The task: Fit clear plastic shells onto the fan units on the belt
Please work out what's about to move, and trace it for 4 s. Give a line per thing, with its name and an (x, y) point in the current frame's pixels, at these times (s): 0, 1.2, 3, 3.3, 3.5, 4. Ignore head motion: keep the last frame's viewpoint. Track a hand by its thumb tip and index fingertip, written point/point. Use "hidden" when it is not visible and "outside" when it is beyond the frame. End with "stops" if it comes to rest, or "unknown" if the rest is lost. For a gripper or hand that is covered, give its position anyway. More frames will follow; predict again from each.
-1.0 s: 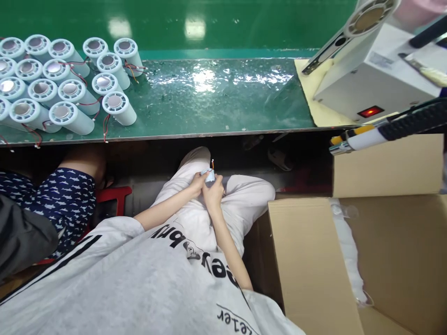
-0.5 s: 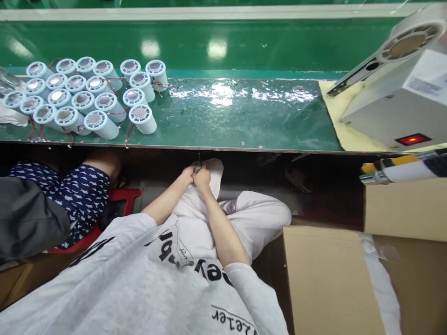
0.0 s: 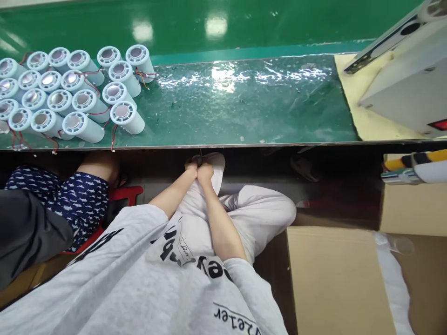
light blue fan unit with wires: hidden (187, 190) (17, 174) (26, 170) (12, 175) hidden
clear plastic shell: hidden (248, 204) hidden hidden hidden (210, 195)
right hand: (196, 163)/(200, 163) (227, 203)/(262, 184) unknown

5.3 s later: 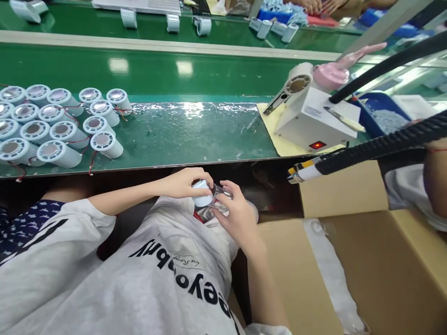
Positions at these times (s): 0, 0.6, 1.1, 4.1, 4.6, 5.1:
light blue fan unit with wires: (203, 193) (213, 198) (214, 209) hidden (196, 71) (196, 71)
light blue fan unit with wires: (106, 144) (106, 144) (106, 144) hidden (109, 150) (163, 167)
clear plastic shell: (221, 198) (226, 202) (231, 213) hidden hidden hidden
left hand: (211, 194)/(213, 189) (214, 213)/(221, 185) (208, 227)/(230, 197) unknown
right hand: (214, 203)/(211, 201) (217, 214)/(220, 198) (222, 223)/(225, 202) (310, 274)/(310, 273) unknown

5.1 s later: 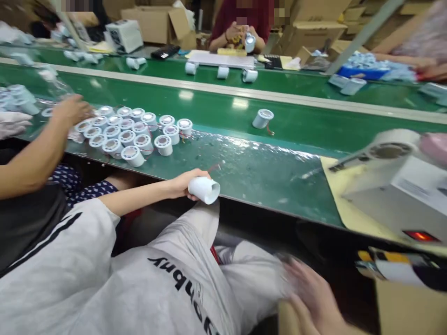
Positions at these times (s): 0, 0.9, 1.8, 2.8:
light blue fan unit with wires: (204, 190) (242, 243) (248, 251) (248, 256)
clear plastic shell: (288, 276) (266, 253) (267, 264) (263, 268)
left hand: (208, 173)/(208, 185) (233, 258)/(257, 240) (234, 265)/(269, 247) (236, 270)/(268, 252)
right hand: (271, 276)/(273, 247) (266, 246)/(265, 259) (255, 271)/(262, 249) (271, 247)/(238, 259)

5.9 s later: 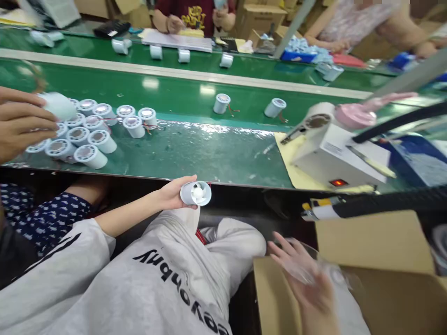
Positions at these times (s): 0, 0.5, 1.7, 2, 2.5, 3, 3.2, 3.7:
light blue fan unit with wires: (196, 193) (216, 226) (230, 231) (231, 234) (233, 235) (233, 236) (242, 229) (295, 222)
clear plastic shell: (300, 263) (245, 224) (242, 240) (245, 243) (244, 242) (242, 243) (247, 239) (279, 225)
left hand: (201, 175)/(206, 187) (229, 224)/(222, 226) (220, 247)/(243, 223) (219, 249)/(244, 225) (219, 247)/(245, 226) (217, 249)/(245, 226) (225, 240)/(252, 212) (280, 223)/(294, 212)
right hand: (299, 247)/(270, 231) (237, 231)/(232, 215) (229, 248)/(237, 225) (234, 250)/(240, 228) (242, 240)/(238, 227) (251, 230)/(227, 231) (253, 226)/(237, 226) (295, 221)/(274, 215)

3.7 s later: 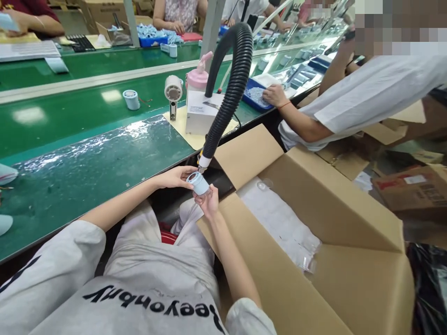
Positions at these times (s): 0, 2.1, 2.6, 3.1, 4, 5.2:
light blue fan unit with wires: (198, 183) (171, 207) outside hidden hidden hidden
light blue fan unit with wires: outside outside outside outside (16, 237) (154, 229)
clear plastic shell: (203, 190) (207, 210) hidden hidden (171, 240) (166, 226)
left hand: (194, 191)/(202, 174) (169, 229)/(154, 172) outside outside (36, 239)/(24, 232) (156, 246)/(164, 216)
right hand: (209, 179)/(197, 185) (216, 199)/(199, 204) unknown

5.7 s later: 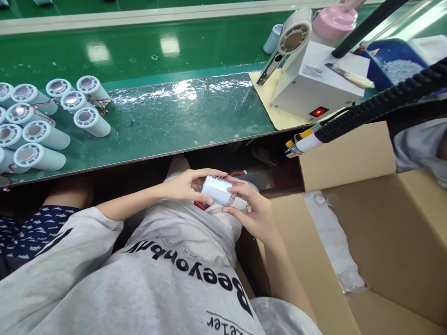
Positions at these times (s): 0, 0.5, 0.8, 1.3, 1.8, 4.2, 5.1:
light blue fan unit with wires: (217, 190) (222, 196) (221, 196) (223, 197) (221, 191) (179, 47) (179, 47)
light blue fan unit with wires: hidden hidden (87, 145) (87, 145) (87, 145) (131, 163) (219, 187)
left hand: (214, 207)/(229, 177) (213, 214)/(236, 185) (211, 212)/(234, 184) (213, 212)/(235, 186) (216, 206)/(230, 177) (139, 145)/(147, 157) (216, 205)/(229, 178)
right hand: (221, 207)/(224, 192) (231, 208)/(233, 189) (237, 199)/(232, 188) (239, 182)/(227, 194) (233, 194)/(228, 189) unknown

